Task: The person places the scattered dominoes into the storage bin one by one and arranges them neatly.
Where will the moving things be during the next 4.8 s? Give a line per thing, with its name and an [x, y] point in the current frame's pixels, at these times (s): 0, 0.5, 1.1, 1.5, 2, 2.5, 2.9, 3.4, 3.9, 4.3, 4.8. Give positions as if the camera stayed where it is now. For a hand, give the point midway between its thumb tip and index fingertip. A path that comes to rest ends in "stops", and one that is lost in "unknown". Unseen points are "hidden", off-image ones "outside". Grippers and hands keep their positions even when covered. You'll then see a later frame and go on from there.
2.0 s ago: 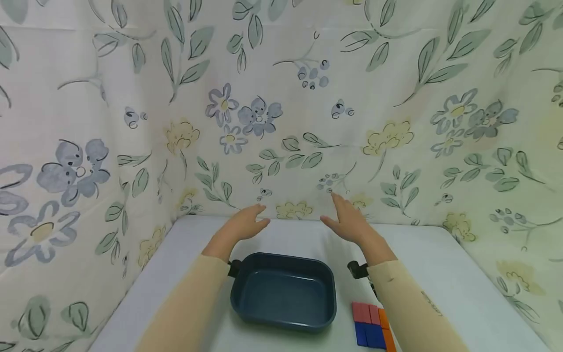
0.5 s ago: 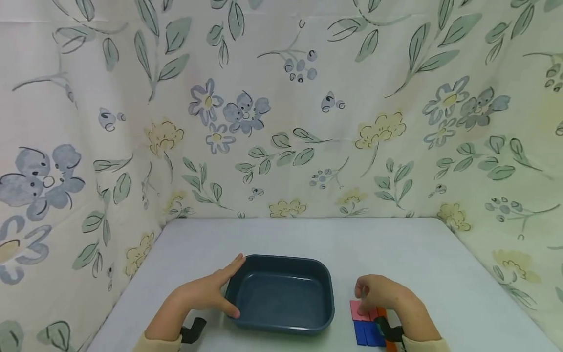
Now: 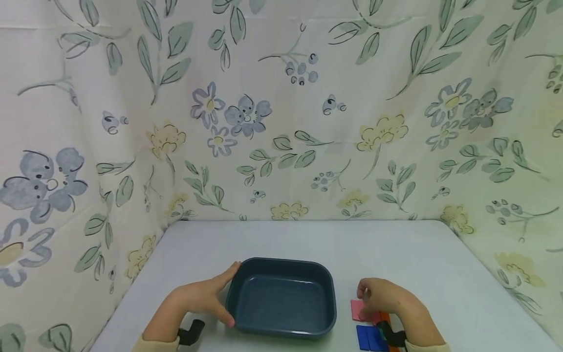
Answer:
pink domino: [355, 310] [353, 306] [353, 303] [352, 302] [353, 298] [349, 286] [339, 279] [315, 286] [297, 283] [279, 286] [266, 285]
right hand: [358, 310] [356, 310] [355, 309] [354, 308] [355, 304] [352, 292] [344, 287] [319, 293] [300, 289] [283, 292] [269, 290]

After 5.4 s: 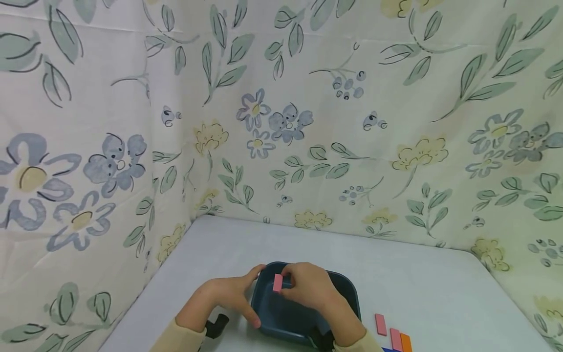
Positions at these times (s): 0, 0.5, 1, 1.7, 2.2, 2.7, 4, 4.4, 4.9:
right hand: [280, 287] [276, 282] [273, 284] [275, 291] [276, 294] [274, 294] [305, 300] [326, 295] [356, 291]

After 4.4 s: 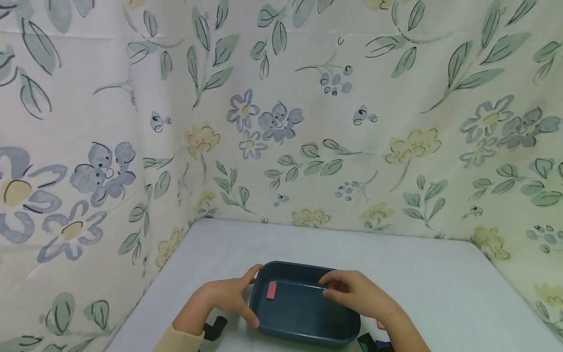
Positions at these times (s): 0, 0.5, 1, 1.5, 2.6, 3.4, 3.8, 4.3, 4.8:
pink domino: [380, 324] [380, 324] [380, 324] [380, 324] [379, 314] [374, 294] [361, 293] [349, 290] [330, 287]
right hand: [321, 292] [351, 287] [377, 300] [382, 312] [382, 318] [376, 300] [363, 297] [350, 294] [332, 291]

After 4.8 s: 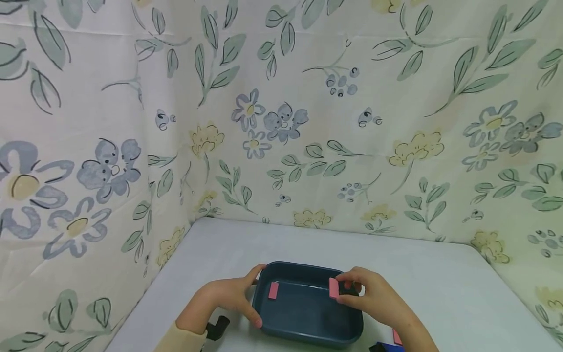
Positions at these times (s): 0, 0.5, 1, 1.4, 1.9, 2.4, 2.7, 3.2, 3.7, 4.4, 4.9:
pink domino: [333, 287] [311, 290] [293, 292] [287, 288] [285, 289] stops
right hand: [336, 292] [312, 294] [295, 296] [288, 292] [287, 293] [286, 294] [284, 294] [282, 294] [280, 297] [299, 308] [323, 303]

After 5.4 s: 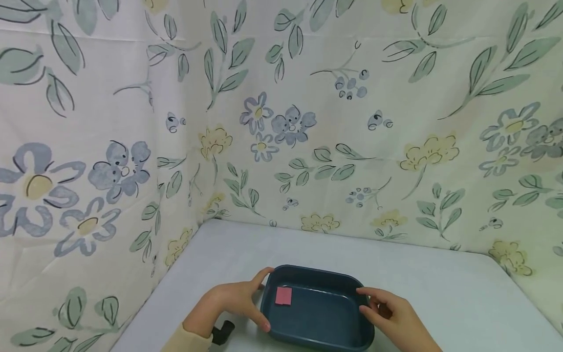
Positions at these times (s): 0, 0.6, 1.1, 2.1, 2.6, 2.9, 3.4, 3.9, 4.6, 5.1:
pink domino: [407, 344] [407, 344] [407, 344] [405, 337] [405, 336] [404, 334] [399, 330] [393, 326] [393, 325] [392, 318]
right hand: [358, 302] [391, 310] [405, 331] [407, 342] [409, 343] [408, 341] [403, 337] [398, 333] [400, 332] [396, 326]

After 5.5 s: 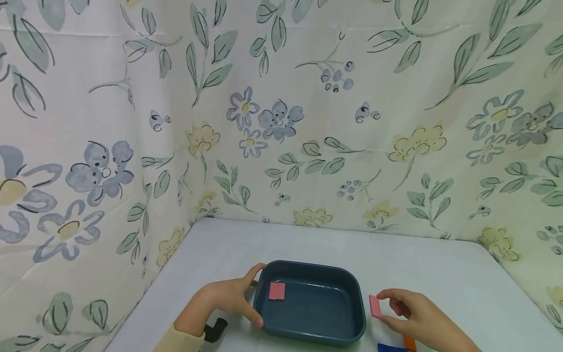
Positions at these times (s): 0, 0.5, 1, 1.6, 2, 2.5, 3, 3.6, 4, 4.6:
pink domino: [375, 306] [358, 297] [338, 298] [322, 299] [309, 296] [294, 294] [289, 288] [287, 290] stops
right hand: [379, 313] [360, 304] [339, 304] [323, 305] [310, 301] [295, 298] [291, 292] stops

